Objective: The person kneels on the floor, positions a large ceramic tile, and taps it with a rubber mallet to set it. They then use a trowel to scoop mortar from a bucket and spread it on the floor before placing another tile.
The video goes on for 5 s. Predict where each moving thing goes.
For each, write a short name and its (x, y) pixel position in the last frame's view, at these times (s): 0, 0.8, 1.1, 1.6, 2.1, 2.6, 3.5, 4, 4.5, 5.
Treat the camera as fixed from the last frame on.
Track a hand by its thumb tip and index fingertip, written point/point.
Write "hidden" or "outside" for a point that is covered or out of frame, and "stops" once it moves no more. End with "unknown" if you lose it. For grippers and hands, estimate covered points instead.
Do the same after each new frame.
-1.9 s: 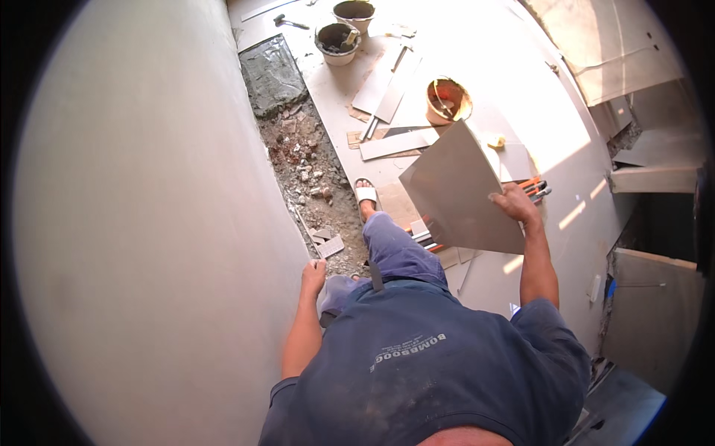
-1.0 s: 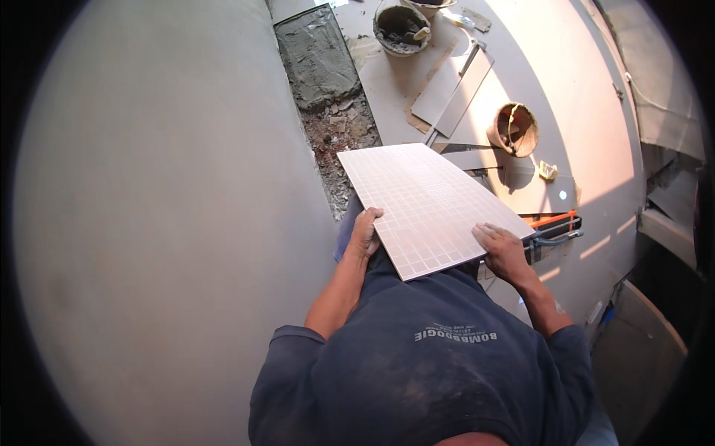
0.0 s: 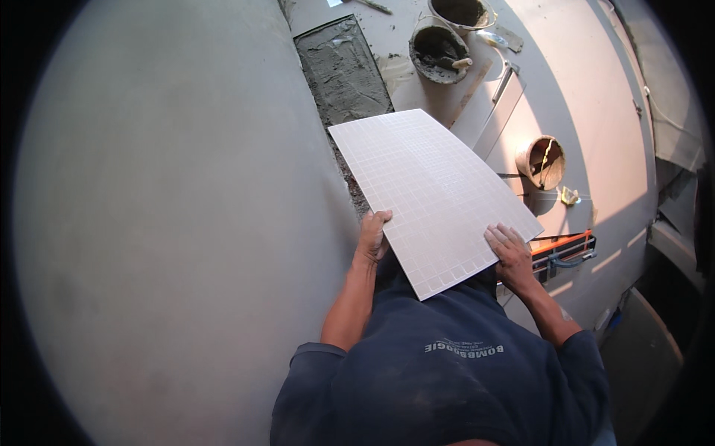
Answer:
large beige ceramic tile: (431, 196) (395, 147) (409, 133) (412, 118) (415, 116) (422, 26) (580, 99) (600, 16) (537, 24) outside
left hand: (387, 212)/(395, 207) (348, 204)/(352, 183) (355, 195)/(361, 179) (354, 184)/(354, 170) (349, 167)/(357, 143) (405, 18)/outside unknown
right hand: (500, 255)/(487, 232) (486, 154)/(485, 170) (506, 141)/(508, 163) (514, 139)/(519, 161) (514, 126)/(520, 149) (489, 62)/(477, 73) (650, 181)/(635, 171) (557, 99)/(518, 73) (543, 38)/(514, 34) (525, 13)/(494, 14)

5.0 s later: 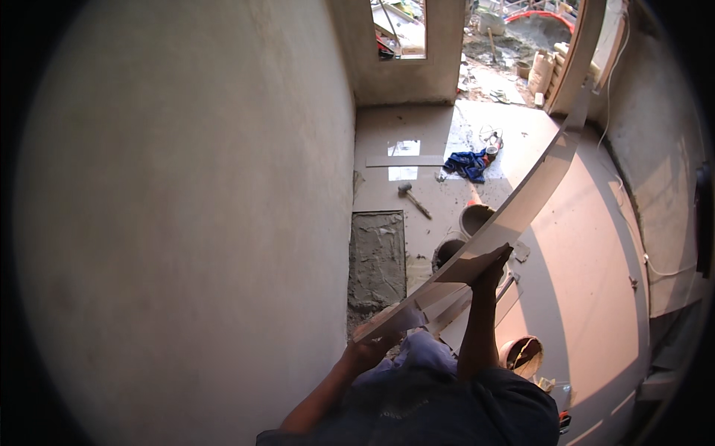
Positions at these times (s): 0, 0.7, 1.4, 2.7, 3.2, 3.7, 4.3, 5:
large beige ceramic tile: (497, 236) (465, 263) (402, 248) (378, 261) stops
left hand: (394, 345)/(394, 328) (367, 328)/(367, 324) (371, 309)/(375, 306) (361, 305)/(365, 312) (360, 304)/(362, 310) (357, 304)/(359, 311) stops
right hand: (509, 248)/(491, 246) (487, 266)/(478, 260) (445, 254)/(442, 256) (409, 249)/(411, 260) (409, 248)/(409, 258) (407, 252)/(409, 258) (406, 253)/(408, 256) (403, 255)/(406, 253)

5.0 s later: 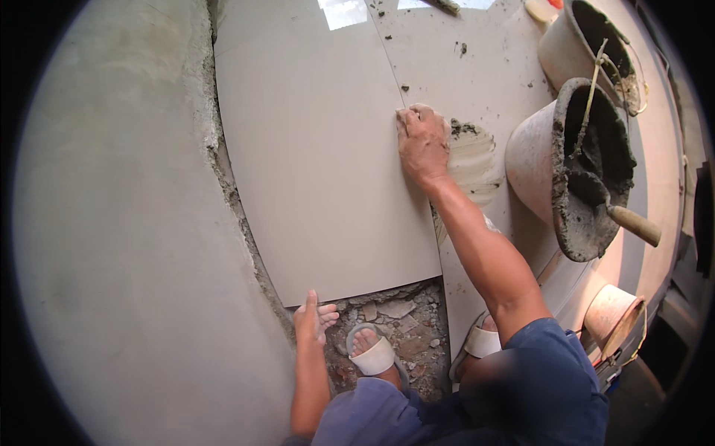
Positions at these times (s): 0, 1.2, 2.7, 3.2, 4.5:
large beige ceramic tile: (318, 151) (322, 112) (336, 172) (330, 161) (319, 148)
rubber mallet: (444, 6) hidden (448, 112) (377, 150) (362, 135)
left hand: (308, 290)/(322, 301) (327, 160)/(280, 132) (371, 144)/(325, 101) (389, 213)/(337, 162) (341, 206)/(274, 173)
right hand: (398, 124)/(405, 114) (345, 123)/(368, 86) (428, 113)/(430, 121) (432, 201)/(449, 194) (401, 207)/(408, 190)

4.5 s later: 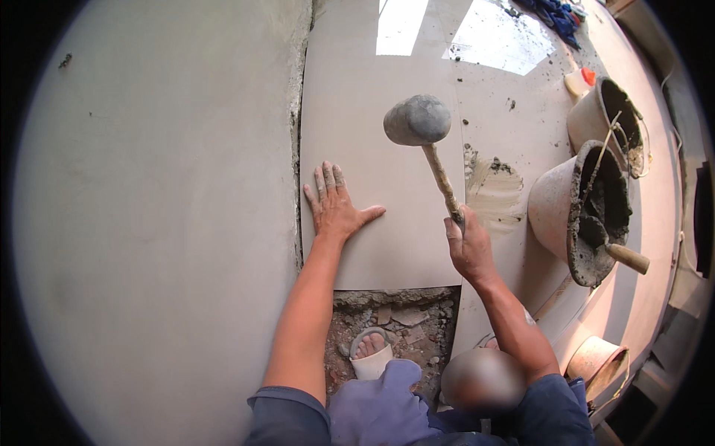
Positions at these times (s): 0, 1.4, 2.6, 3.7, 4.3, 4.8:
large beige ceramic tile: (380, 156) (381, 163) (381, 159) (382, 181) (382, 197) (382, 197)
rubber mallet: (430, 151) (460, 213) (407, 121) (501, 255) (526, 291) (516, 276)
left hand: (384, 212)/(331, 166) (409, 242)/(379, 182) (399, 208)/(356, 152) (459, 278)/(459, 241) (402, 218)/(386, 202) (297, 314)/(278, 291)
right hand: (446, 218)/(454, 206) (465, 251)/(476, 256) (415, 168)/(428, 178) (518, 296)/(527, 296) (527, 324)/(540, 324) (521, 306)/(531, 298)

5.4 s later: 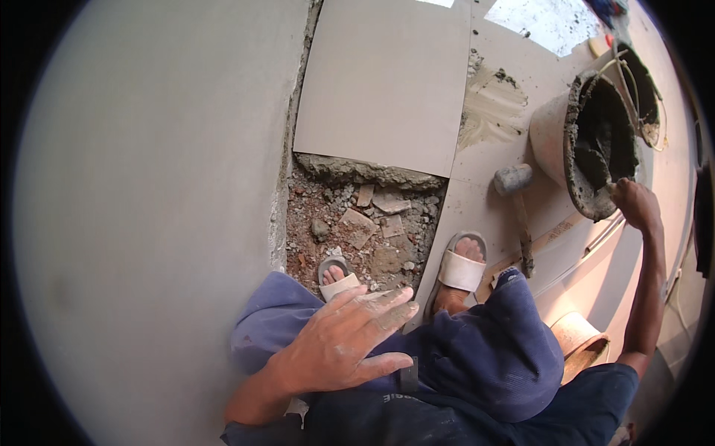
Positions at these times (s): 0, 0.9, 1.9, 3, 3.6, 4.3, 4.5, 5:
large beige ceramic tile: (385, 78) (385, 78) (385, 78) (385, 78) (385, 78) (385, 78) (385, 78) (390, 54)
wooden-handled trowel: (610, 187) (348, 168) (405, 182) (421, 221) (404, 249) (412, 243) stops
left hand: (401, 358)/(402, 301) (372, 437)/(387, 408) (392, 418)/(404, 382) (396, 402)/(409, 358) (352, 299)/(346, 290) (386, 181)/(383, 189) (377, 177)/(376, 187) (361, 166)/(361, 169)
right hand: (616, 196)/(624, 192) (385, 207)/(382, 187) (433, 223)/(430, 198) (451, 256)/(450, 233) (430, 269)/(424, 261) (586, 229)/(563, 213) (594, 226)/(575, 211) (485, 175)/(469, 182)

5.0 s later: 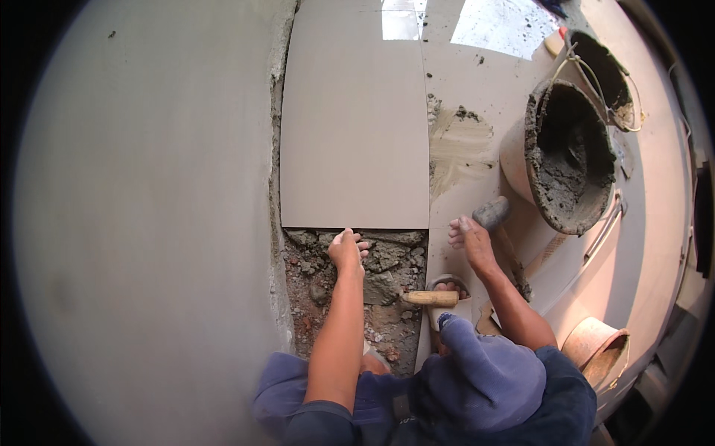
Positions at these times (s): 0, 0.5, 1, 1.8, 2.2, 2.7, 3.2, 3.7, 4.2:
large beige ceramic tile: (355, 117) (356, 120) (358, 138) (357, 126) (358, 121) (369, 125) (440, 65) (645, 255) (600, 275)
left hand: (347, 229)/(349, 231) (344, 227)/(350, 229) (341, 220)/(350, 226) (337, 226)/(351, 232) (322, 222)/(339, 224) (318, 227)/(324, 215) (352, 217)/(370, 193) (581, 318)/(575, 306) (540, 317)/(534, 309)
right hand: (463, 217)/(451, 226) (453, 214)/(445, 223) (457, 223)/(453, 227) (434, 218)/(436, 220) (428, 144)/(427, 158) (445, 142)/(438, 158) (618, 161)/(581, 172) (636, 334)/(628, 315) (575, 352)/(562, 341)

